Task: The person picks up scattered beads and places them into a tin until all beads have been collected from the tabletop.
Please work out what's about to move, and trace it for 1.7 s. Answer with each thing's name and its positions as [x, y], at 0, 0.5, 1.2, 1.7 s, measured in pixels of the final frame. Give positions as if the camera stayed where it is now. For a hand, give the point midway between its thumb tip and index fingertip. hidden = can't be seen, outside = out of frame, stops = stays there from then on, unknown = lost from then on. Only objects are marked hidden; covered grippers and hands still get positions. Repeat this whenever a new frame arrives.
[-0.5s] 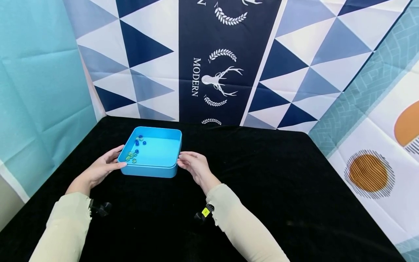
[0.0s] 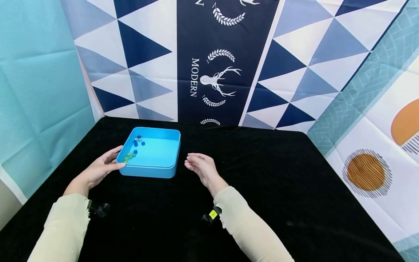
right hand: [195, 157] [204, 159] [219, 162] unknown

